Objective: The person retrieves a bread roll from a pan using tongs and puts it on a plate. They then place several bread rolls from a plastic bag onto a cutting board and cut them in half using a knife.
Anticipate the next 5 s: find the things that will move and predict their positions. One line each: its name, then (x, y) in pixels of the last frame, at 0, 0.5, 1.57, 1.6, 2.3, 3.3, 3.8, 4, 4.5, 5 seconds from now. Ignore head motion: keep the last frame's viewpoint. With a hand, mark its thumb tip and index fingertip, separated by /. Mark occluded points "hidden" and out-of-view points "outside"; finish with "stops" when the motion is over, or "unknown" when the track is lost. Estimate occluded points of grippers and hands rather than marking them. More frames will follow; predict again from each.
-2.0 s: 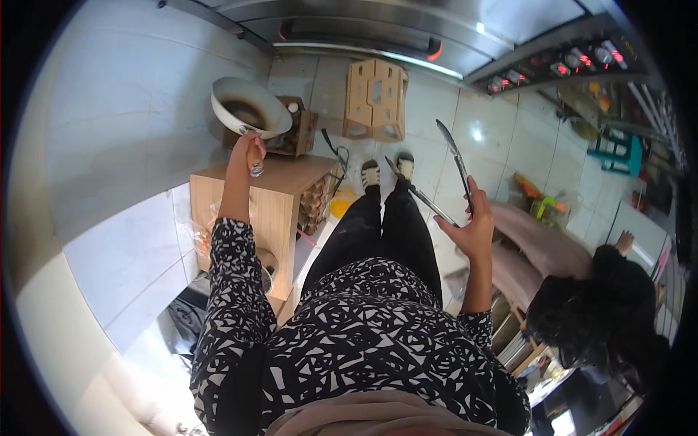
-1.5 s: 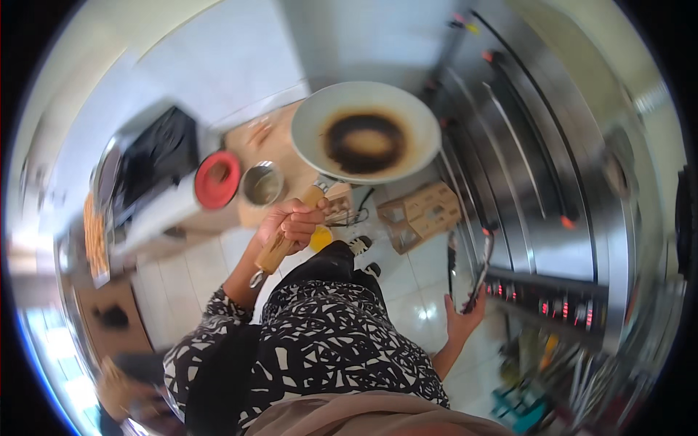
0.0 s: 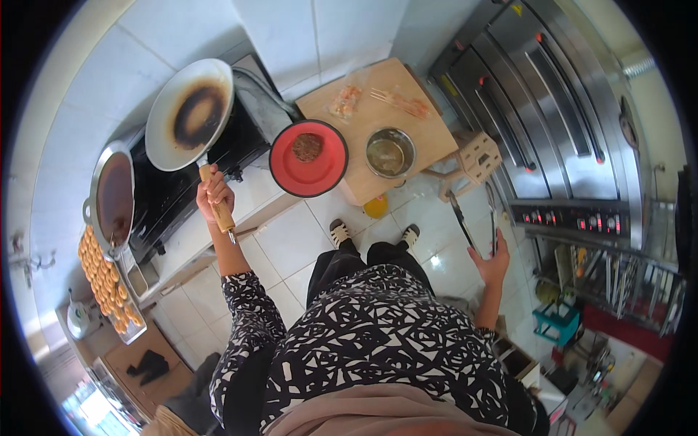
metal tongs: (477, 221) (461, 156) (309, 160) (311, 160) (338, 168) hidden hidden hidden hidden hidden
left hand: (208, 178)/(213, 167) (196, 170)/(214, 159) (259, 257)/(265, 253) (262, 255)/(269, 252) (419, 262)/(416, 255) (645, 294)/(642, 296) (640, 335)/(637, 335) (634, 350)/(631, 348) (603, 373)/(599, 369) (575, 404)/(569, 409)
right hand: (470, 247)/(499, 225) (445, 179)/(480, 162) (314, 177)/(326, 138) (318, 179)/(329, 142) (441, 278)/(434, 279) (520, 276)/(515, 278) (511, 308)/(505, 306) (515, 329)/(511, 328) (527, 344)/(524, 340) (522, 385)/(516, 380)

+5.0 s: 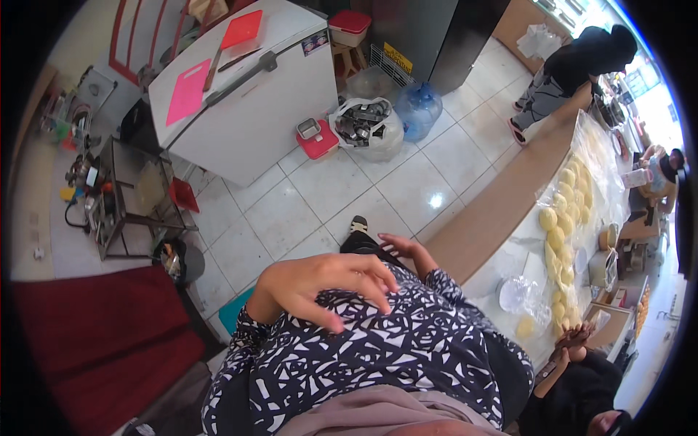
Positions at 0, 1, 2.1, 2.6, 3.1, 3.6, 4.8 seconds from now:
left hand: (349, 330)/(390, 304) (496, 10)/(524, 44) (518, 7)/(520, 2) (552, 13)/(553, 12) (559, 8)/(558, 11) (565, 24)/(555, 10) (565, 21)/(562, 16)
right hand: (379, 233)/(377, 233) (469, 198)/(463, 207) (504, 53)/(500, 56) outside outside outside outside

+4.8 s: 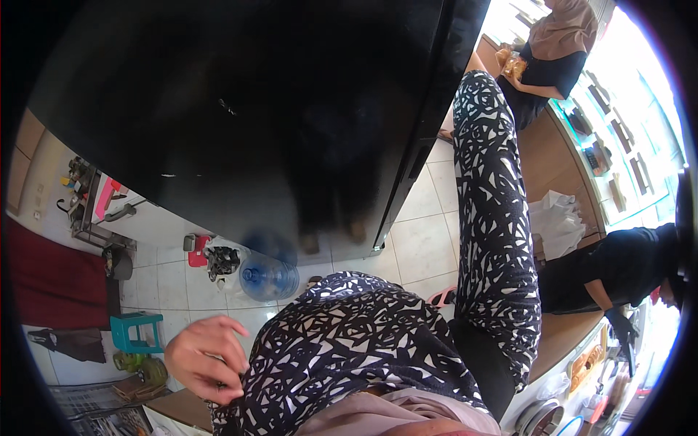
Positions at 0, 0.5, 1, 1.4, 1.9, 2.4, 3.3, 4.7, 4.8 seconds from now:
clear plastic container: hidden hidden hidden hidden (511, 87) (515, 160) (516, 278) (152, 346) (150, 348)
clear plastic lid: hidden hidden hidden hidden (512, 81) (521, 155) (531, 276) (149, 342) (147, 344)
left hand: (241, 394)/(236, 381) (237, 320)/(226, 280) (400, 322)/(387, 285) (364, 316)/(360, 289) (348, 375)/(381, 323) (301, 238)/(313, 212) (292, 261)/(299, 252) (191, 404)/(159, 383) (191, 405)/(155, 384)
right hand: (448, 42)/(447, 38) (556, 51)/(554, 41) (343, 330)/(335, 288) (349, 342)/(332, 292) (355, 358)/(353, 312) (544, 201)/(565, 223) (542, 368)/(544, 340) (258, 244)/(243, 229) (244, 245)/(230, 234)

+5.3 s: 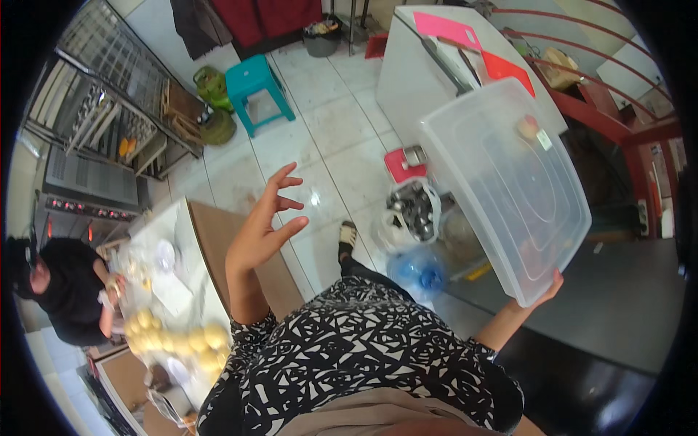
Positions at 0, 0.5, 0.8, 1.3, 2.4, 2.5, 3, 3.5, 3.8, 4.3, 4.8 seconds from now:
clear plastic container: (502, 191) (475, 107) (446, 70) (458, 33) (474, 47) (475, 44) (477, 44) stops
clear plastic lid: (515, 187) (485, 101) (454, 64) (461, 27) (477, 39) (478, 37) (481, 33) (504, 21) (504, 13) (538, 36) (531, 124)
bread roll with red topping: (528, 129) (494, 67) (462, 42) (465, 18) (476, 32) (476, 27) (481, 23) stops
left hand: (310, 219)/(297, 163) (266, 114)/(259, 86) (296, 41)/(296, 20) (397, 2)/outside (435, 27)/(437, 25) (436, 26)/(437, 23) (444, 16)/(448, 15) outside outside outside (509, 55)/(516, 65)
right hand: (559, 266)/(552, 237) (536, 148)/(529, 136) (505, 94)/(499, 89) (508, 68)/(498, 68) (502, 63)/(511, 68) (485, 52)/(498, 55) (453, 39)/(468, 49) (447, 38)/(469, 43) (448, 39)/(469, 43) (447, 42)/(469, 45) (457, 112)/(477, 118)

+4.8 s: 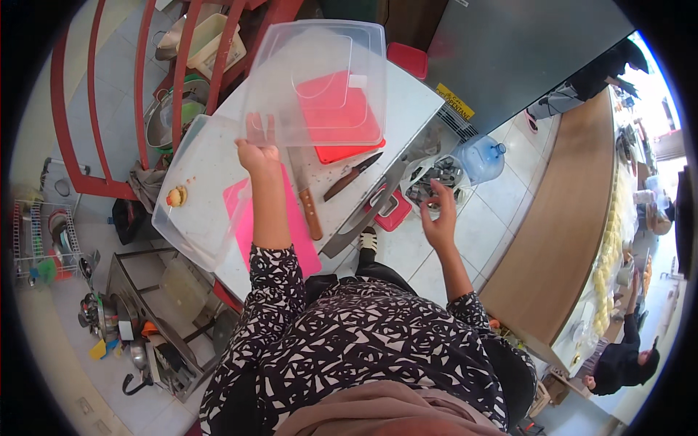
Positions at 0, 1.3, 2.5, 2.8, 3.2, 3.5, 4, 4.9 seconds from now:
clear plastic lid: (316, 85) (351, 97) (338, 103) stops
clear plastic bag: hidden hidden hidden hidden outside (493, 30) (271, 257) (158, 192)
golden bread roll: hidden hidden hidden hidden outside (437, 65) (232, 315) hidden
golden bread roll: hidden hidden hidden hidden outside (465, 77) (288, 247) (158, 138)
golden bread roll: hidden hidden hidden hidden outside (501, 76) (330, 232) (250, 217)
golden bread roll: hidden hidden hidden hidden outside (539, 68) (371, 194) (174, 106)
golden bread roll: hidden hidden hidden hidden outside (533, 91) (378, 227) (276, 202)
golden bread roll: hidden hidden hidden hidden (565, 0) (559, 97) (418, 213) (293, 179)
golden bread roll: hidden hidden hidden hidden hidden (577, 65) (381, 236) (249, 264)
left hand: (232, 138)/(241, 123) (418, 139)/(386, 121) (420, 106)/(409, 95) (419, 110)/(407, 97) (423, 104)/(405, 89) (457, 100)/(423, 60) (268, 308)/(270, 256) (118, 182)/(142, 184)
right hand: (425, 202)/(433, 179) (465, 123)/(461, 114) unknown

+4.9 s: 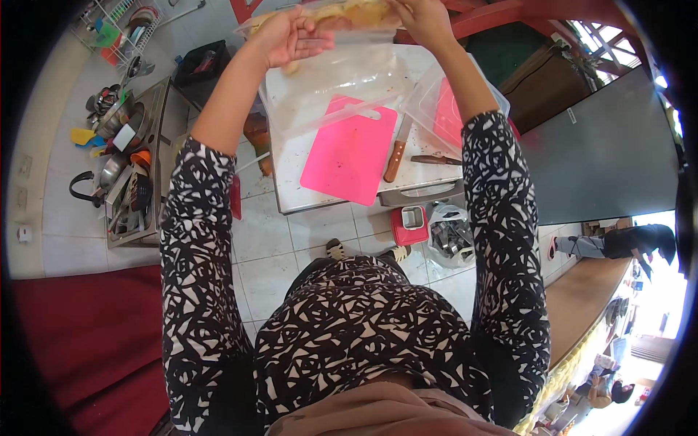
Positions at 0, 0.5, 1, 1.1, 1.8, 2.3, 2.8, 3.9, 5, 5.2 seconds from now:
clear plastic bag: (327, 38) (334, 50) (345, 39) (357, 25) (267, 235) (353, 61) (342, 0) outside (357, 1) (349, 4)
golden bread roll: hidden hidden hidden hidden (276, 269) (231, 36) hidden (319, 15) (321, 35) (324, 40)
golden bread roll: (330, 20) (310, 88) (302, 85) stops
golden bread roll: (344, 126) (317, 98) (327, 94) stops
golden bread roll: (365, 13) (346, 75) (348, 82) stops
golden bread roll: (375, 132) (343, 94) (344, 100) stops
golden bread roll: (401, 127) (362, 84) (368, 95) stops
golden bread roll: (396, 115) (338, 88) (336, 70) (336, 70) (336, 70) (336, 70) (336, 70) hidden hidden hidden
left hand: (297, 7)/(315, 24) outside outside outside (335, 290)/(327, 287) (299, 23)/(305, 51) outside outside (317, 9)/(317, 10) (315, 13)/(317, 21)
right hand: (394, 1)/outside outside outside outside (333, 162)/(329, 134) (420, 40)/(420, 25) (403, 10)/(402, 14) (409, 24)/(403, 26) (392, 47)/(412, 35) (387, 41)/(416, 30)

